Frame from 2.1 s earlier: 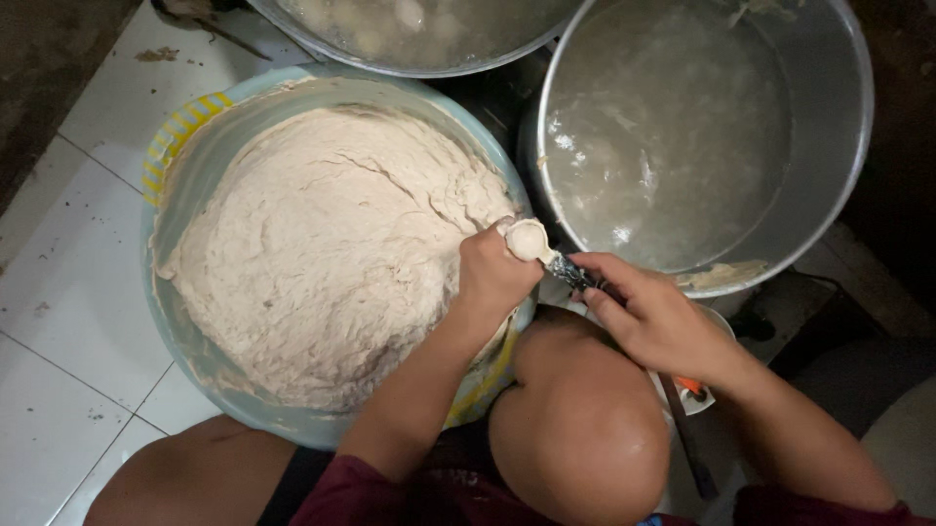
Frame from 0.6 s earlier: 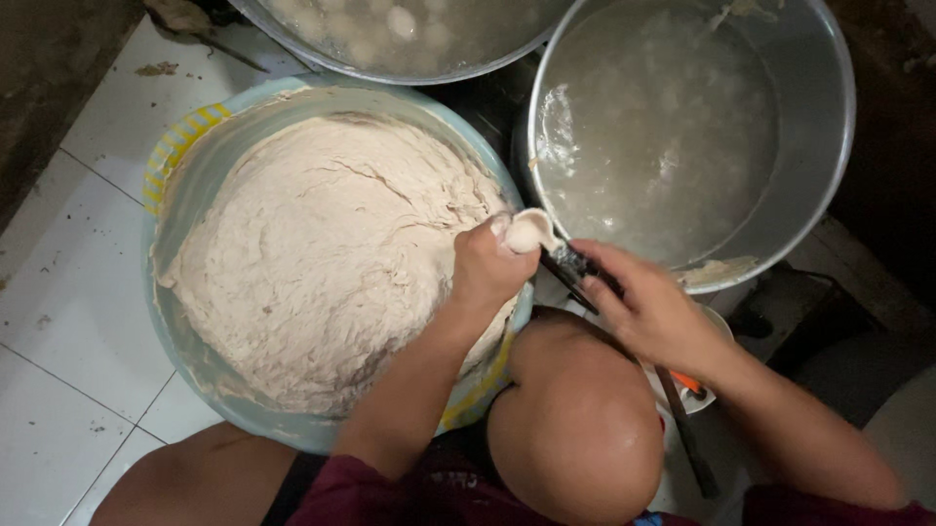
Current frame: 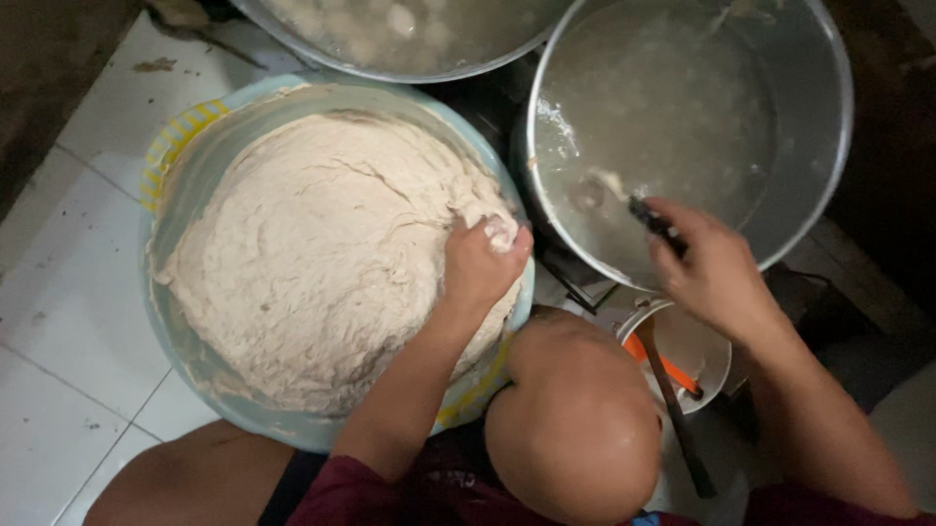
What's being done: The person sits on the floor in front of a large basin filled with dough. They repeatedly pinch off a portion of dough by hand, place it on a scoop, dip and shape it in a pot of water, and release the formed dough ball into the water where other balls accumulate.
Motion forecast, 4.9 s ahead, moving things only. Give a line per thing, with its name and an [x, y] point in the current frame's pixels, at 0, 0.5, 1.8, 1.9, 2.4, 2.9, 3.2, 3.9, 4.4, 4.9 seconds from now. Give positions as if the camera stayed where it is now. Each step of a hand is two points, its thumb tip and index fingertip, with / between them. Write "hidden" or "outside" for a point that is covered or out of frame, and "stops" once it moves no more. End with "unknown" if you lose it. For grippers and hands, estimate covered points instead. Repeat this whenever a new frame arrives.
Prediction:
black-handled scoop: [635, 207] [560, 264] [584, 208] [598, 173] [637, 136] [557, 249] [585, 218] [560, 257] [643, 193] [566, 260]
left hand: [529, 227]/[513, 229] [544, 241]/[529, 233] [426, 177]/[389, 184] [395, 140]/[335, 127] [503, 193]/[486, 197] [536, 229]/[524, 219] [529, 228]/[490, 206] [547, 232]/[531, 222] [533, 223]/[513, 223] [541, 243]/[532, 238]
right hand: [651, 237]/[648, 191] [589, 291]/[566, 259] [611, 230]/[591, 203] [620, 209]/[606, 175] [645, 171]/[649, 131] [581, 273]/[568, 238] [609, 245]/[593, 209] [587, 284]/[568, 250] [656, 228]/[658, 186] [592, 285]/[568, 250]

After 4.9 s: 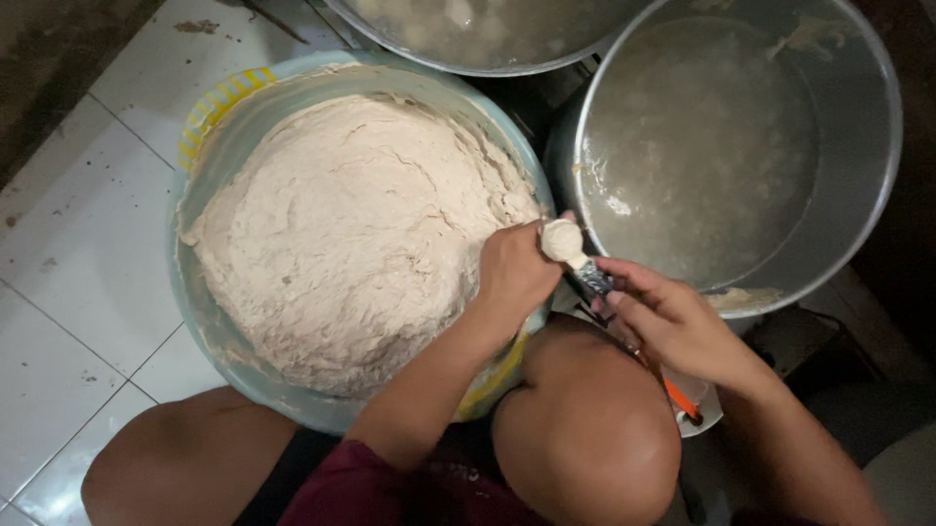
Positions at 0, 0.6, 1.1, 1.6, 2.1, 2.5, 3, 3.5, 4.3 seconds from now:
black-handled scoop: [586, 270] [723, 193] [706, 214] [599, 273] [620, 261] [618, 260] [618, 260] [597, 270] [666, 224]
left hand: [562, 250]/[554, 244] [174, 155]/[173, 179] [490, 97]/[391, 85] [562, 248]/[535, 240] [552, 249]/[520, 223] [555, 242]/[532, 235] [552, 248]/[523, 222] [562, 250]/[537, 240] [551, 232]/[538, 224]
right hand: [611, 298]/[590, 260] [730, 228]/[736, 186] [720, 251]/[726, 212] [628, 304]/[611, 269] [644, 293]/[629, 247] [643, 298]/[638, 260] [635, 295]/[623, 248] [619, 302]/[613, 257] [673, 261]/[680, 222]

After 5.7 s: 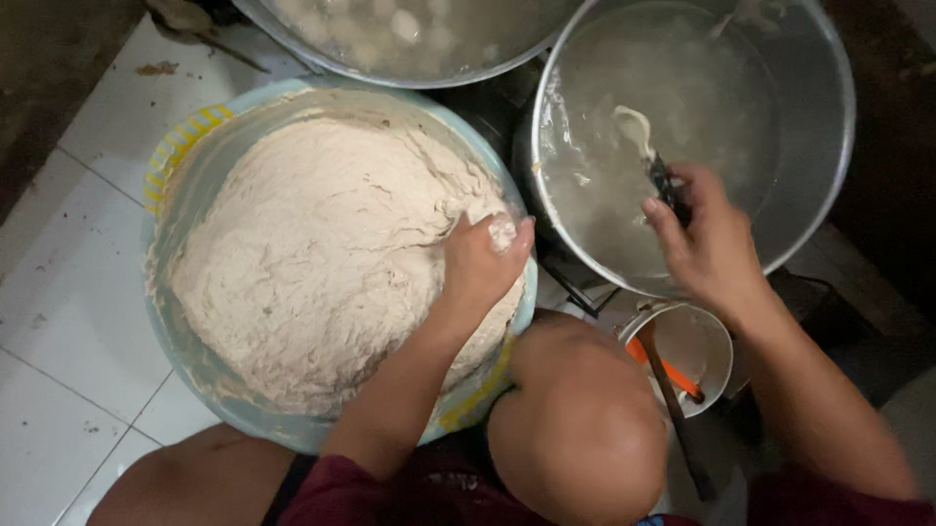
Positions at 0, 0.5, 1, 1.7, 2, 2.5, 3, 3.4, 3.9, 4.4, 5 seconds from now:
black-handled scoop: [654, 167] [562, 262] [636, 188] [624, 211] [618, 227] [623, 225] [714, 165] [713, 187] [573, 268] [611, 223] [555, 268]
left hand: [535, 222]/[510, 214] [546, 234]/[531, 224] [534, 223]/[507, 210] [548, 243]/[511, 230] [543, 231]/[521, 223] [487, 208]/[469, 227] [188, 106]/[203, 124] [465, 112]/[436, 130] [539, 259]/[516, 245] [529, 242]/[491, 224] [537, 238]/[529, 226]
right hand: [648, 203]/[669, 172] [589, 289]/[571, 255] [650, 225]/[646, 191] [643, 253]/[637, 200] [632, 262]/[627, 220] [641, 255]/[625, 208] [727, 202]/[727, 170] [727, 226]/[734, 191] [603, 296]/[586, 259] [634, 264]/[623, 209] [578, 299]/[559, 248]

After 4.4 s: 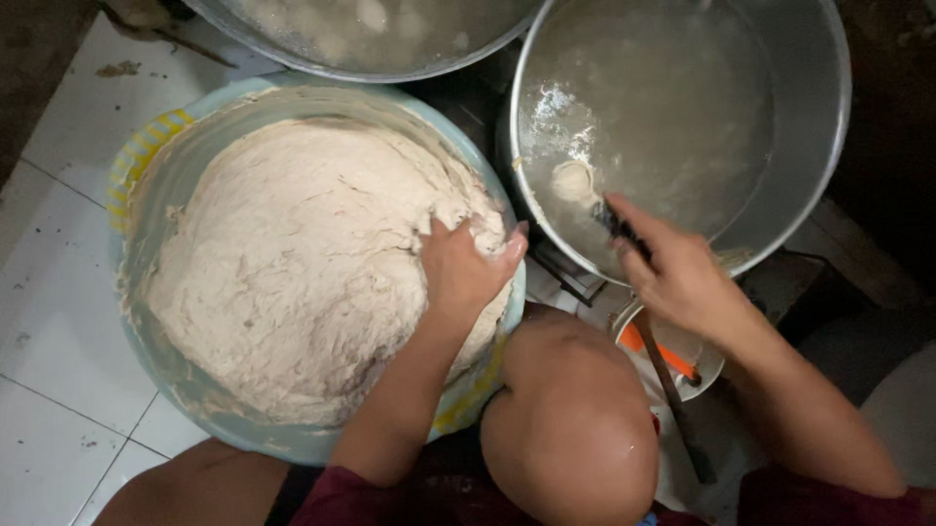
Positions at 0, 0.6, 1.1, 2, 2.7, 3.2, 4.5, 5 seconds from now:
black-handled scoop: [601, 212] [544, 265] [602, 159] [560, 244] [546, 258] [599, 152] [652, 110] [668, 182]
left hand: [519, 234]/[479, 217] [526, 230]/[517, 218] [512, 240]/[483, 216] [523, 231]/[502, 212] [527, 239]/[517, 216] [482, 243]/[467, 260] [442, 225]/[373, 210] [496, 182]/[436, 155]
right hand: [627, 253]/[613, 196] [569, 295]/[548, 243] [623, 200]/[624, 158] [592, 274]/[571, 245] [571, 286]/[555, 241] [616, 189]/[611, 136] [686, 168]/[675, 114] [694, 222]/[692, 183]

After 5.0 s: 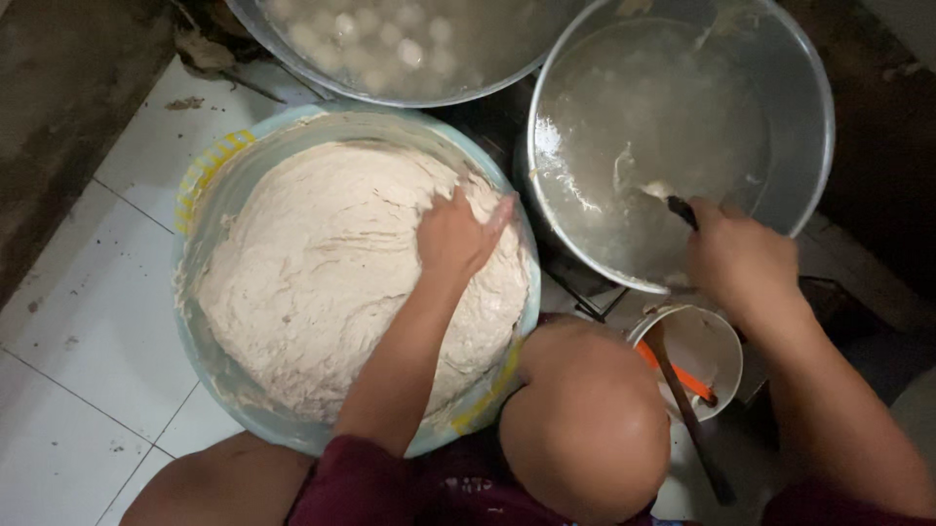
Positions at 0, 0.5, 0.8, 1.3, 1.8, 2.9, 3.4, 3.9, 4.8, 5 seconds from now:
black-handled scoop: [674, 203] [575, 261] [569, 272] [635, 222] [589, 257] [609, 216] [650, 169] [559, 266] [559, 267] [578, 241]
left hand: [513, 200]/[459, 178] [539, 251]/[516, 247] [530, 260]/[522, 245] [538, 239]/[515, 247] [544, 256]/[516, 232] [521, 259]/[462, 230] [535, 237]/[510, 245] [542, 244]/[534, 234] [547, 243]/[533, 236] [539, 254]/[509, 225]
right hand: [700, 239]/[698, 204] [595, 288]/[584, 256] [595, 293]/[574, 265] [649, 252]/[644, 214] [615, 284]/[596, 247] [629, 248]/[612, 218] [663, 209]/[672, 174] [587, 289]/[572, 252] [586, 287]/[565, 251] [609, 267]/[583, 229]

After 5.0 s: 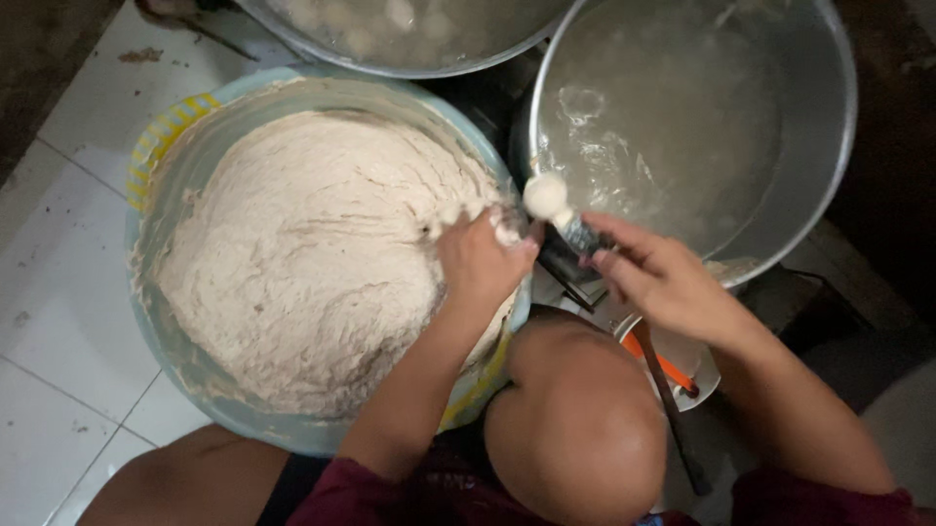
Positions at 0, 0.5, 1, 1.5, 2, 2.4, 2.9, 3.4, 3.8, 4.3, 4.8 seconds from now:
black-handled scoop: [575, 231] [585, 227] [614, 196] [698, 145] [713, 158] [636, 187] [554, 268] [647, 195] [556, 269] [649, 196] [558, 267]
left hand: [531, 241]/[501, 210] [530, 225]/[507, 229] [509, 188]/[497, 195] [410, 59]/[411, 75] [289, 138]/[279, 168] [518, 224]/[494, 227] [532, 245]/[526, 230] [527, 228]/[508, 223] [535, 251]/[527, 231] [522, 231]/[513, 227] [537, 228]/[523, 228]
right hand: [605, 261]/[580, 219] [613, 252]/[603, 210] [636, 230]/[625, 188] [704, 175]/[712, 140] [720, 190]/[722, 155] [653, 228]/[648, 186] [583, 299]/[564, 255] [651, 233]/[653, 193] [581, 298]/[565, 253] [657, 235]/[655, 189] [581, 296]/[562, 257]

